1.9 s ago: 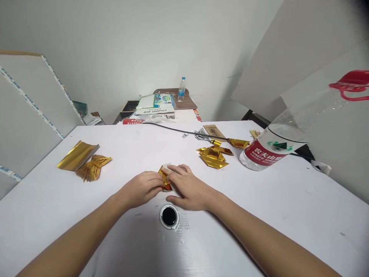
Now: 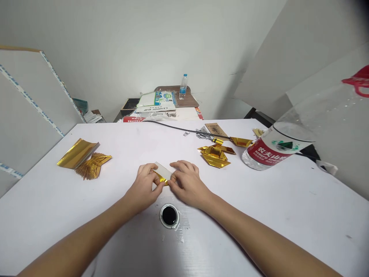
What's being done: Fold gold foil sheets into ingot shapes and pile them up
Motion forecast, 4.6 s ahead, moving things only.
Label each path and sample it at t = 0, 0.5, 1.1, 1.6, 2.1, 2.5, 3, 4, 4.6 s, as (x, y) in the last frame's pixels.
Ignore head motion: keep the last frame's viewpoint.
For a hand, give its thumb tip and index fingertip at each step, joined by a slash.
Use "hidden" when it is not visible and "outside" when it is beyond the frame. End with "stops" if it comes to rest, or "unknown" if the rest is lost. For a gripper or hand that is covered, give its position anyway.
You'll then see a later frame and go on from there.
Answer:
left hand: (161, 182)/(159, 187) (161, 183)/(159, 185) (161, 182)/(161, 185) (160, 187)/(165, 189) (157, 193)/(165, 189) (156, 192)/(164, 188) (153, 190)/(163, 190) (150, 188)/(161, 190) (146, 185)/(156, 182)
right hand: (170, 181)/(173, 185) (170, 181)/(173, 184) (172, 190)/(161, 186) (175, 192)/(164, 189) (179, 190)/(169, 190) (169, 194)/(167, 191) (170, 192)/(160, 187) (166, 195)/(157, 190) (169, 190)/(164, 187)

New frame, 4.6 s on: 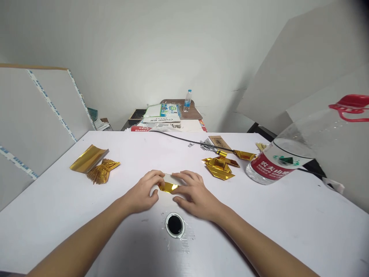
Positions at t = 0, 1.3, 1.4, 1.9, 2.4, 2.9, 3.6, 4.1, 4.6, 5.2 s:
left hand: (154, 192)/(163, 189) (164, 195)/(172, 196) (165, 198)/(173, 196) (167, 194)/(169, 185) (166, 202)/(165, 191) (167, 198)/(167, 192) (166, 193)/(165, 193) (161, 188)/(161, 192) stops
right hand: (176, 198)/(171, 195) (172, 192)/(173, 190) (172, 193)/(175, 192) (177, 194)/(171, 197) (175, 198)/(174, 188) (174, 196)/(171, 190) (171, 195)/(172, 189) (177, 189)/(177, 192) stops

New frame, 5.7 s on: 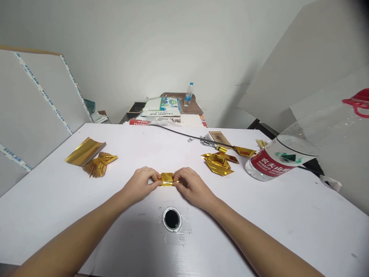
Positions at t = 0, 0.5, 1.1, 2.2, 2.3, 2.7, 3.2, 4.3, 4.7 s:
left hand: (159, 181)/(156, 185) (160, 181)/(160, 181) (159, 180)/(162, 182) (155, 186)/(150, 193) (154, 186)/(149, 193) (153, 187)/(148, 192) (156, 185)/(163, 185) (163, 184)/(159, 187) (167, 192)/(167, 191)
right hand: (176, 182)/(174, 183) (176, 182)/(169, 182) (173, 187)/(161, 186) (188, 187)/(181, 193) (188, 187)/(182, 193) (192, 190)/(188, 195) (178, 190)/(174, 186) (170, 187)/(165, 183) (170, 189)/(167, 186)

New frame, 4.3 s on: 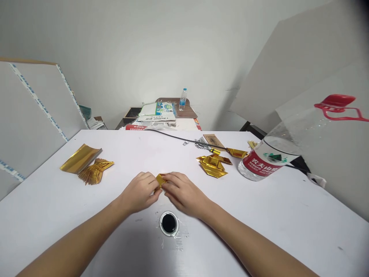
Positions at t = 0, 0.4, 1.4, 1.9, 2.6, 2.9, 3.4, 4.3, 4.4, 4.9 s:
left hand: (160, 188)/(155, 191) (164, 196)/(164, 195) (161, 196)/(163, 196) (161, 199)/(164, 197) (161, 199)/(167, 200) (160, 201)/(166, 202) stops
right hand: (167, 191)/(162, 187) (167, 193)/(163, 191) (165, 193)/(166, 193) (165, 196)/(163, 195) (167, 193)/(166, 195) (166, 192)/(167, 194) (167, 191)/(166, 193) (170, 191)/(166, 191) stops

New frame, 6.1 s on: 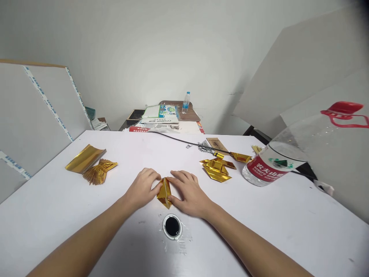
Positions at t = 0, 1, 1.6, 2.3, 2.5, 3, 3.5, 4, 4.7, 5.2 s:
gold foil sheet with white backing: (165, 192) (171, 202) (175, 207) (174, 202) (174, 202) (174, 203) (175, 204) (175, 206) (169, 181) (170, 183)
left hand: (160, 181)/(161, 181) (171, 184)/(166, 190) (171, 185)/(170, 191) (170, 188)/(169, 192) (170, 189)/(169, 192) (170, 188)/(169, 193) (170, 189)/(169, 195) (170, 190)/(168, 196) (158, 171)/(157, 175) (164, 178)/(159, 180)
right hand: (169, 196)/(166, 179) (171, 187)/(170, 184) (176, 191)/(170, 192) (171, 187)/(171, 194) (171, 186)/(171, 194) (173, 190)/(171, 194) (170, 190)/(172, 195) (170, 190)/(173, 196) (181, 180)/(182, 181) (180, 179)/(179, 175)

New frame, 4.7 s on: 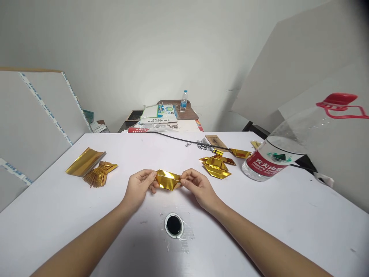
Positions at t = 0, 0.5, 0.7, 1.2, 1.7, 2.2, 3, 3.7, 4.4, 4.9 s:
gold foil sheet with white backing: (168, 181) (170, 183) (168, 184) (170, 187) (171, 185) (172, 188) (170, 184) (175, 187) (170, 187) (171, 188)
left hand: (158, 172)/(157, 175) (163, 178)/(159, 180) (163, 179)/(157, 181) (163, 184)/(157, 183) (162, 180)/(157, 180) (161, 182)/(160, 183) (166, 182)/(159, 178) (172, 191)/(169, 187) (170, 188)/(168, 186) (167, 187)/(168, 186)
right hand: (180, 179)/(181, 180) (180, 178)/(178, 174) (176, 181)/(175, 176) (178, 180)/(181, 183) (182, 180)/(180, 181) (185, 185)/(181, 183) (178, 187)/(177, 182) (181, 182)/(176, 184) (176, 184)/(175, 187) (176, 187)/(172, 186)

